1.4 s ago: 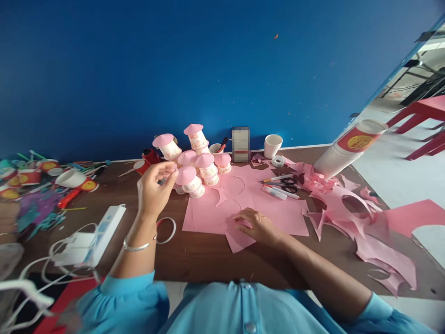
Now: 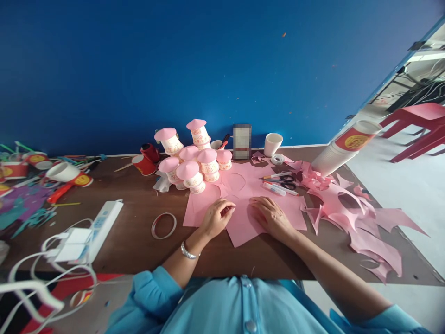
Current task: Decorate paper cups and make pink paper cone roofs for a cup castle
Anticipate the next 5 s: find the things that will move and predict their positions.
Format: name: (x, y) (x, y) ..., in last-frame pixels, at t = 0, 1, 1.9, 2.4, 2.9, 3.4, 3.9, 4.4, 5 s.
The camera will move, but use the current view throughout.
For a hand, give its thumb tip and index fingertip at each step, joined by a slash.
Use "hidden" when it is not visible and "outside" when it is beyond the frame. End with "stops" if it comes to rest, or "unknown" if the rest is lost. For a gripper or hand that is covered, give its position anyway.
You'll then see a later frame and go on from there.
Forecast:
decorated paper cup tower with pink cone roof: (191, 173) (191, 173) (191, 173) (191, 173) (190, 173) (180, 156) (185, 140) stops
left hand: (233, 208)/(235, 208) (233, 209)/(235, 208) (214, 199)/(208, 202) (192, 184)/(180, 177) (196, 180)/(182, 185) (186, 165)/(174, 168) (190, 148)/(180, 150) stops

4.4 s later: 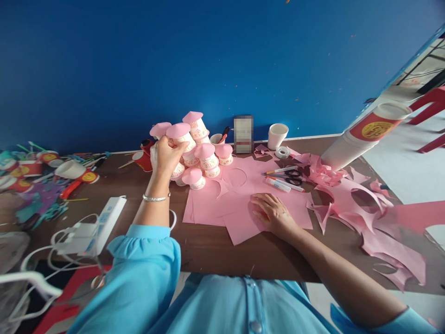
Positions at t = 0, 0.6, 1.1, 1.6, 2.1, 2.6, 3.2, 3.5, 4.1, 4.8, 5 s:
left hand: (187, 144)/(178, 146) (186, 144)/(177, 146) (186, 167)/(176, 159) (202, 195)/(199, 190) (195, 196)/(187, 186) (199, 189)/(191, 191) (200, 189)/(192, 189) (201, 188)/(193, 187) (200, 186)/(193, 187) (197, 190)/(189, 185) (197, 195)/(194, 195)

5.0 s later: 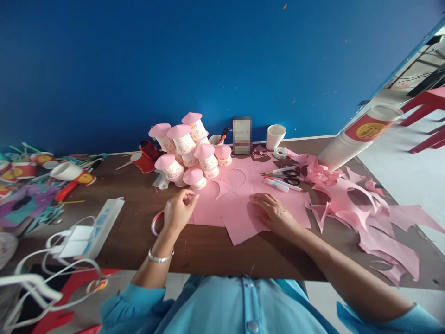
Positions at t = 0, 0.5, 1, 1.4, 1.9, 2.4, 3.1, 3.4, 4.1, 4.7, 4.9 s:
left hand: (197, 195)/(193, 196) (221, 192)/(211, 176) (222, 188)/(213, 171) (222, 188)/(215, 171) (222, 189)/(217, 175) (238, 202)/(242, 198) (240, 204)/(246, 194) (239, 203)/(244, 193) (234, 194)/(234, 194) (217, 197)/(220, 198) (219, 200)/(221, 199)
right hand: (258, 210)/(249, 202) (230, 194)/(222, 181) (230, 193)/(223, 182) (230, 193)/(224, 182) (232, 194)/(224, 183) (247, 191)/(241, 181) (270, 175)/(265, 169) (275, 187)/(266, 179) (295, 172)/(289, 167) (285, 180)/(281, 181) (282, 182)/(279, 182)

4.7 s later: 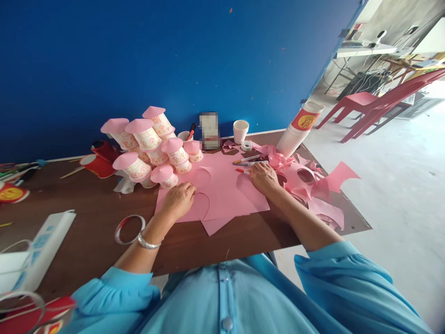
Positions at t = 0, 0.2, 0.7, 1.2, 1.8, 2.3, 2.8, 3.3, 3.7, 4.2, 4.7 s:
white marker with red end: (248, 173) (245, 177) (236, 173) (230, 172) (225, 179) (256, 155) (239, 167) (236, 172) (242, 168) (241, 167) (238, 167)
small red marker cap: (239, 170) (237, 175) (226, 171) (222, 171) (212, 184) (201, 178) stops
thin tape ring: (130, 229) (130, 229) (130, 229) (130, 229) (130, 229) (130, 229) (130, 229) (130, 231) (220, 198) stops
left hand: (190, 194)/(194, 195) (192, 196)/(195, 195) (214, 179)/(213, 169) (213, 179)/(213, 176) (212, 183)/(214, 183) (204, 179)/(204, 177) (190, 187)/(193, 180) (136, 233)/(138, 228) (216, 211)/(222, 213) (202, 187)/(205, 182) (216, 208)/(218, 214)
right hand: (252, 170)/(249, 172) (249, 172)/(247, 173) (239, 176)/(236, 173) (234, 175)/(230, 174) (229, 182)/(227, 179) (256, 154)/(255, 154) (237, 173)/(233, 172) (235, 177)/(230, 176) (238, 170)/(234, 169) stops

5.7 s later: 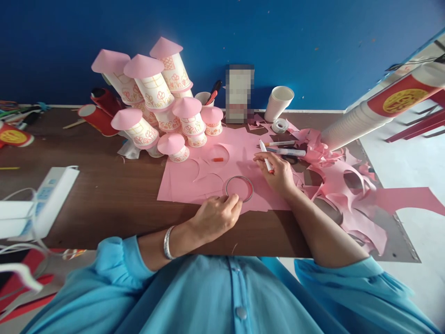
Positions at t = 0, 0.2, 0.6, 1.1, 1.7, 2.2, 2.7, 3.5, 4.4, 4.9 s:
white marker with red end: (266, 156) (266, 157) (279, 155) (289, 148) (322, 138) (316, 156) (251, 179) (249, 180) (273, 167) (292, 158)
left hand: (230, 203)/(234, 207) (245, 224)/(250, 222) (249, 203)/(257, 187) (247, 226)/(255, 188) (247, 200)/(254, 186) (255, 211)/(262, 194) (254, 244)/(246, 246) (256, 233)/(253, 233) (226, 192)/(229, 169) (242, 207)/(243, 182)
right hand: (258, 162)/(254, 159) (260, 159)/(255, 157) (271, 152)/(265, 143) (283, 147)/(279, 133) (323, 134)/(311, 127) (306, 150)/(300, 145) (237, 206)/(238, 179) (240, 201)/(235, 182) unknown

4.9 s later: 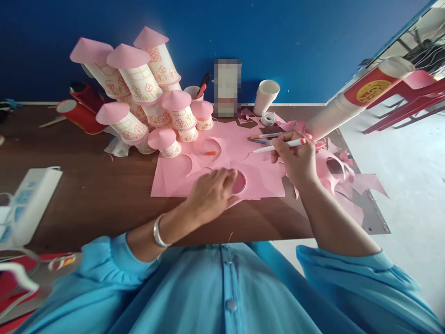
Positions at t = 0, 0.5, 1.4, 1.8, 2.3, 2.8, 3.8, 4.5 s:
white marker with red end: (280, 146) (243, 150) (217, 162) (227, 154) (245, 153) (250, 156) (266, 166) (265, 195)
left hand: (237, 197)/(236, 173) (254, 224)/(252, 179) (255, 226)/(252, 179) (254, 226)/(252, 179) (253, 224)/(253, 179) (251, 223)/(250, 179) (250, 202)/(243, 179) (249, 202)/(244, 180)
right hand: (271, 138)/(276, 147) (234, 146)/(243, 153) (209, 161)/(220, 161) (217, 154)/(228, 155) (235, 151)/(246, 155) (242, 152)/(250, 157) (256, 163)/(262, 168) (257, 190)/(257, 194)

